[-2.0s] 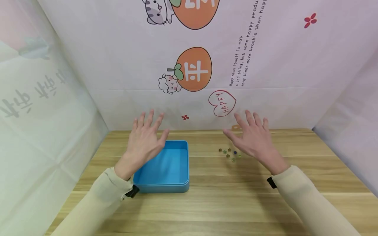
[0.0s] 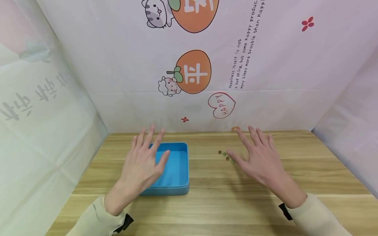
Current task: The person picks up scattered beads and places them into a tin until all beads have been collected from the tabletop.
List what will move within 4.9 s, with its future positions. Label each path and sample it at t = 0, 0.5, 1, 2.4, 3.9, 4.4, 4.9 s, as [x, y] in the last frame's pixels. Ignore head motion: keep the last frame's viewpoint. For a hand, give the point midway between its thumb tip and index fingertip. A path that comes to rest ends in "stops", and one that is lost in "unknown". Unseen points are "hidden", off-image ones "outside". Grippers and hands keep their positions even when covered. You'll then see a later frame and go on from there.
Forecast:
left hand: [170, 141] [171, 150] [172, 163] [146, 178] [151, 174] stops
right hand: [237, 140] [238, 150] [240, 162] [245, 160] stops

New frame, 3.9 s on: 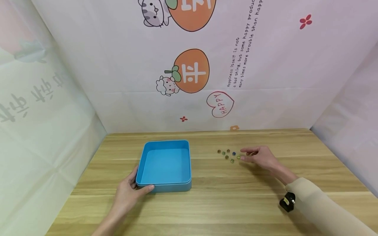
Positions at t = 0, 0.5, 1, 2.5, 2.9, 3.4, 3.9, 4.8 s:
yellow-green glass bead: [239, 157] [239, 157] [239, 157] [238, 157] [238, 157] [236, 154] [230, 150] [216, 144]
right hand: [244, 155] [244, 155] [245, 157] [243, 158] [242, 158] [240, 154] [234, 151] [221, 145]

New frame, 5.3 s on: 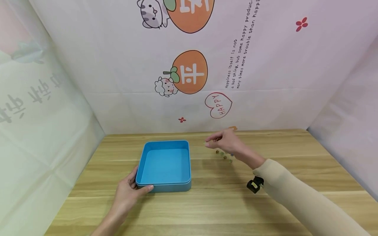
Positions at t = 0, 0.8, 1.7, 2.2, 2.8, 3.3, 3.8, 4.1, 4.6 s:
yellow-green glass bead: [206, 144] [187, 143] [172, 147] [167, 150] [163, 153] [163, 156] [163, 168] stops
right hand: [210, 144] [191, 145] [176, 149] [170, 151] [166, 153] [166, 155] [174, 148] [184, 148] [203, 149]

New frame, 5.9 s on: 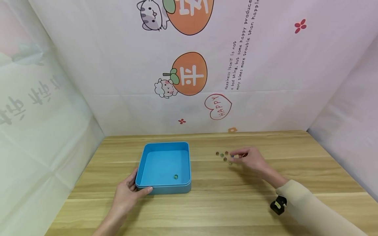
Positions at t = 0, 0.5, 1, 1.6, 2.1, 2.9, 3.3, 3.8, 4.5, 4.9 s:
pale green glass bead: [230, 163] [230, 163] [230, 163] [230, 163] [230, 163] [229, 157] [225, 154] [220, 150] [211, 147] [206, 146]
right hand: [234, 157] [237, 161] [236, 163] [234, 164] [234, 164] [233, 157] [230, 154] [224, 150] [215, 148] [209, 147]

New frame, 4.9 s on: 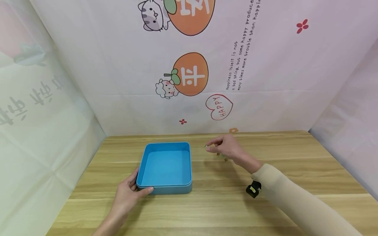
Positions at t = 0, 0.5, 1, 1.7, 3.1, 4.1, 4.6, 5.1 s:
pale green glass bead: [207, 147] [199, 146] [189, 146] [175, 149] hidden [165, 167] stops
right hand: [210, 148] [203, 147] [193, 148] [178, 150] [167, 157] [201, 153] [217, 151] [231, 149]

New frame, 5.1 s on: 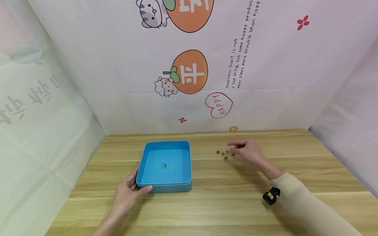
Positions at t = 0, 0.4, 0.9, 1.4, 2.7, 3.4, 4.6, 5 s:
dark blue glass bead: [233, 155] [233, 155] [233, 155] [233, 154] [233, 154] [231, 153] [218, 148] [212, 147]
right hand: [231, 147] [237, 149] [238, 153] [238, 154] [238, 155] [235, 152] [222, 149] [216, 148]

